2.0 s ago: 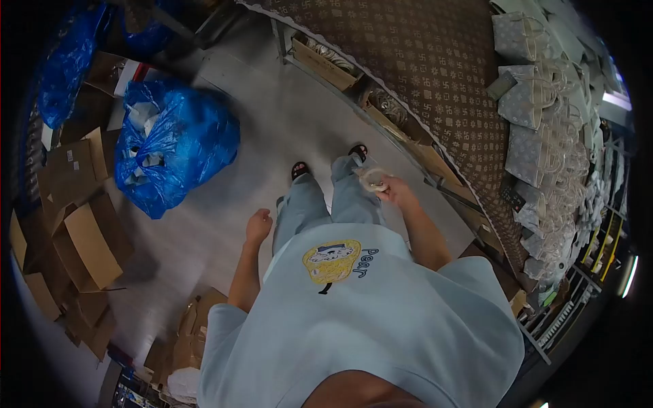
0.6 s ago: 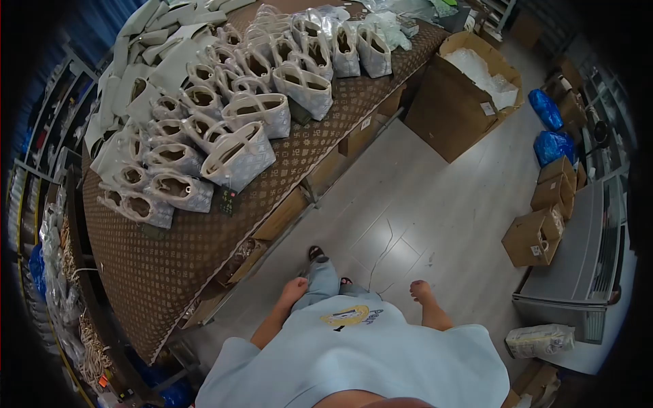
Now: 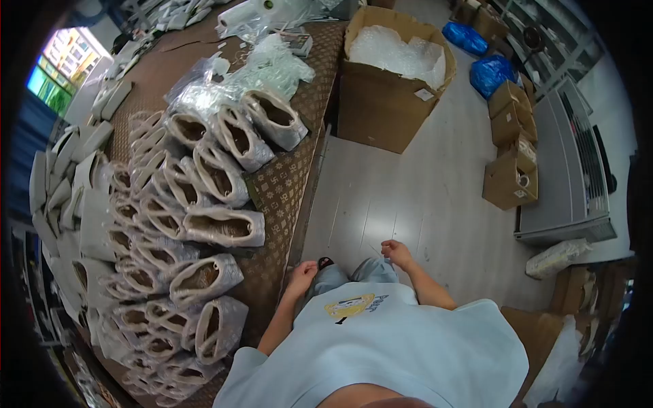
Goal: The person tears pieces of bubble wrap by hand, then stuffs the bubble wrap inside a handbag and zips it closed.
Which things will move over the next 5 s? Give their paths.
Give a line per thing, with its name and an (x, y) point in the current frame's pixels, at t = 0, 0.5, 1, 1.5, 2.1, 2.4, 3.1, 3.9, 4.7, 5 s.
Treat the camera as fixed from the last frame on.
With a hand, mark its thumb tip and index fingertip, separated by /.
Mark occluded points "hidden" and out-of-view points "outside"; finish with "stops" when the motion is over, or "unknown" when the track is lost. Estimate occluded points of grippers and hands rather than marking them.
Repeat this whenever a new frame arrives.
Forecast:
large open cardboard box: (391, 82) (391, 82) (391, 72) (395, 68) stops
grey patterned handbag: (276, 119) (276, 119) (276, 119) (276, 119) (248, 132) (223, 152) (197, 152) stops
grey patterned handbag: (206, 280) (206, 280) (206, 280) (206, 280) (221, 273) (210, 289) (189, 296) hidden hidden hidden
small bubble wrap piece: hidden hidden hidden hidden hidden hidden hidden hidden (357, 47) (373, 33)
left hand: (315, 268)/(315, 264) (326, 193)/(325, 192) (360, 127)/(349, 131) (309, 126)/(275, 151) (247, 210)/(217, 238) (226, 234)/(200, 259) (208, 234)/(186, 243) (304, 90)/(288, 81) (366, 43)/(343, 43) (361, 39)/(338, 35)
right hand: (382, 247)/(381, 246) (417, 99)/(420, 90) (397, 98)/(397, 99) (342, 81)/(323, 70) (271, 147)/(247, 131) (247, 165)/(229, 150) (244, 149)/(231, 138) (380, 81)/(388, 88) (365, 60)/(368, 57) (376, 41)/(379, 44)

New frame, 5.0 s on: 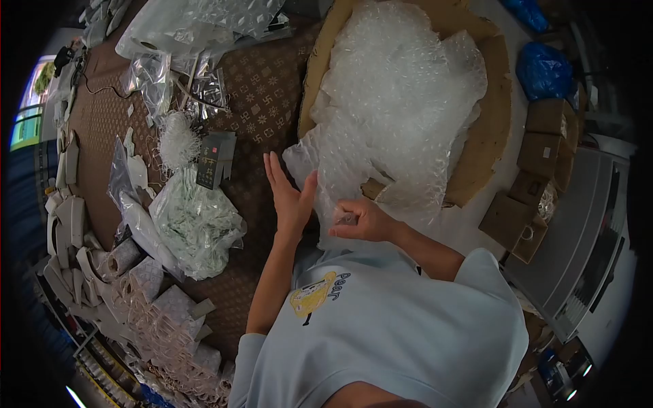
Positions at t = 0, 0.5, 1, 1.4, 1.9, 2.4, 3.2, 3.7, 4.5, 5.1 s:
small bubble wrap piece: (337, 184) (326, 199) (306, 206) (315, 214) (274, 36) (201, 244) (166, 283) stops
bubble wrap sheet: hidden hidden hidden hidden hidden hidden (302, 201) (298, 211) (324, 171) (282, 222)
left hand: (315, 173)/(268, 155) (305, 179)/(298, 171) (243, 208)/(242, 205) (264, 213)/(264, 204) (270, 141)/(261, 126) (184, 286)/(179, 279) (267, 234)/(267, 216) (251, 231)/(249, 221) (225, 175)/(275, 152) (238, 251)/(239, 225)
right hand: (332, 234)/(341, 226) (321, 283)/(328, 272) (433, 135)/(440, 127) (369, 80)/(371, 82) (336, 89)/(326, 81) (281, 169)/(269, 138) (278, 266)/(268, 240) (442, 142)/(453, 126) (322, 270)/(294, 278) (293, 216)/(271, 195)

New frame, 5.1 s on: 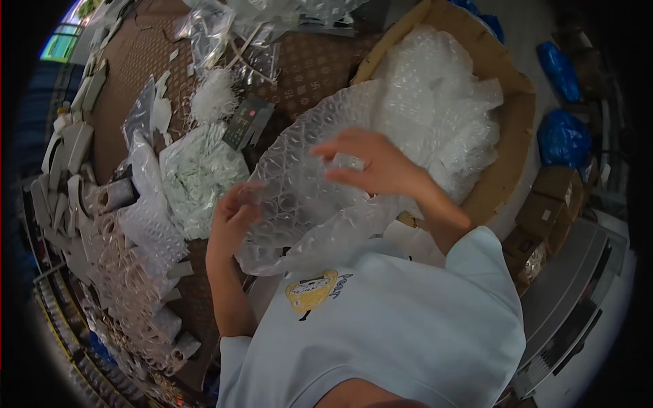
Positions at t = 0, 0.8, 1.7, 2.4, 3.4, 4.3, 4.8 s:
bubble wrap sheet: (306, 194) (300, 222) (287, 230) (286, 222) (274, 244) (211, 324) (244, 350)
left hand: (254, 209)/(263, 184) (258, 211)/(240, 184) (252, 219)/(248, 207) (228, 192)/(228, 193) (200, 224)/(199, 216) (174, 373)/(174, 370) (231, 346)/(223, 336)
right hand: (329, 184)/(314, 159) (273, 198)/(275, 193) (306, 192)/(302, 189) (300, 220)/(302, 217) (286, 171)/(293, 167) (231, 293)/(231, 287) (229, 341)/(231, 336)

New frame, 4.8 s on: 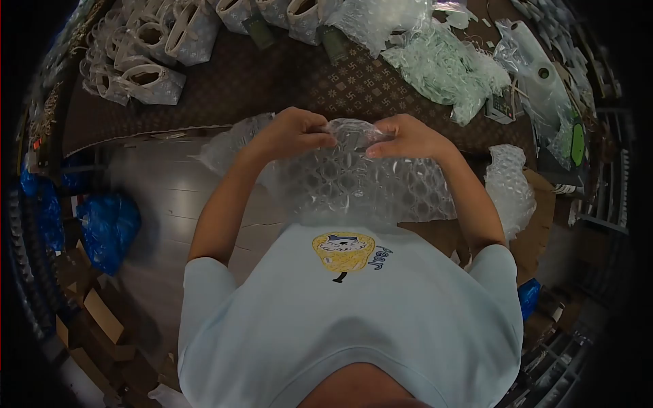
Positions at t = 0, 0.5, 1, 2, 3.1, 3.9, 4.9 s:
bubble wrap sheet: (342, 173) (357, 196) (398, 189) (345, 167) (327, 184) (326, 155) (361, 187)
left hand: (328, 149)/(329, 130) (328, 143)/(328, 137) (362, 144)/(359, 130) (194, 132)/(186, 140) (292, 130)/(295, 125) (235, 120)/(236, 121) (385, 166)/(379, 148)
right hand: (369, 146)/(372, 147) (362, 189)/(365, 186) (372, 123)/(376, 112) (428, 164)/(421, 164) (439, 190)/(435, 189) (408, 152)/(404, 152) (386, 157)/(380, 156)

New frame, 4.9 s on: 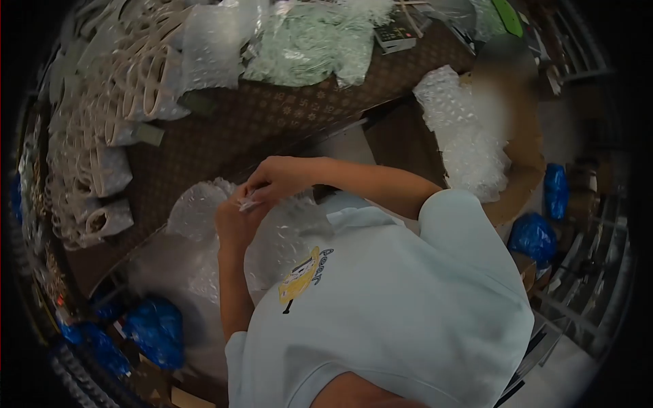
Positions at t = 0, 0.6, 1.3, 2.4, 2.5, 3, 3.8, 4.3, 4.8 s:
bubble wrap sheet: (255, 235) (241, 225) (259, 231) (171, 244) (171, 244) (177, 261) (182, 256) (177, 255) hidden
long bubble wrap strip: (459, 133) (440, 105) (386, 128) (392, 133) (422, 131) (380, 131) (325, 130) (345, 122) (333, 142)
left hand: (270, 200)/(257, 187) (228, 201)/(218, 184) (244, 185)/(252, 171) (177, 191)/(185, 166) (172, 188)/(179, 163) (178, 226)/(173, 198) (158, 196)/(144, 183) (150, 187)/(129, 180) (373, 179)/(368, 140)
right hand: (256, 199)/(257, 196) (398, 117)/(403, 101) (269, 198)/(249, 169) (460, 184)/(464, 185) (466, 163)/(470, 160) (320, 196)/(317, 195) (530, 190)/(523, 192) (407, 142)/(409, 119) (383, 159)/(384, 159)

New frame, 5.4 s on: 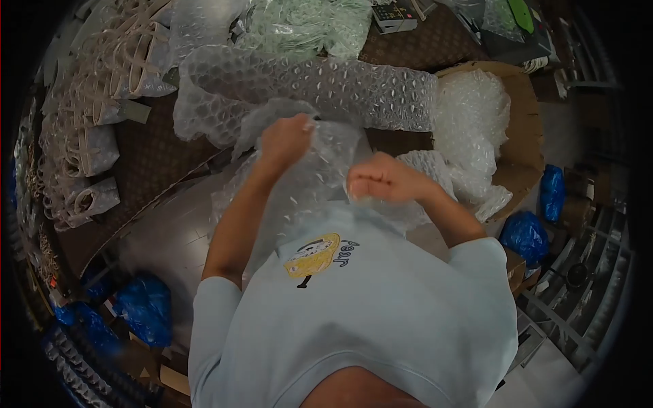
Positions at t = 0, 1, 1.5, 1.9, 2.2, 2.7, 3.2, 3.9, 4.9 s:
long bubble wrap strip: (301, 112) (286, 111) (224, 153) (169, 218) (176, 232) (202, 239) (208, 241) (212, 217) (177, 241)
left hand: (317, 132)/(309, 131) (312, 175)/(307, 167) (119, 245)/(121, 235) (133, 304)/(125, 298) (147, 290)/(133, 276) (160, 282)/(163, 282) (167, 283)/(167, 281) (200, 233)/(196, 226) (155, 344)/(159, 340)
right hand: (361, 169)/(364, 172) (350, 174)/(357, 170) (282, 172)/(249, 116) (172, 168)/(184, 175) (167, 213)/(182, 206) (221, 201)/(222, 199) (203, 214)/(208, 208) (206, 232)/(208, 226) (291, 73)/(291, 76)

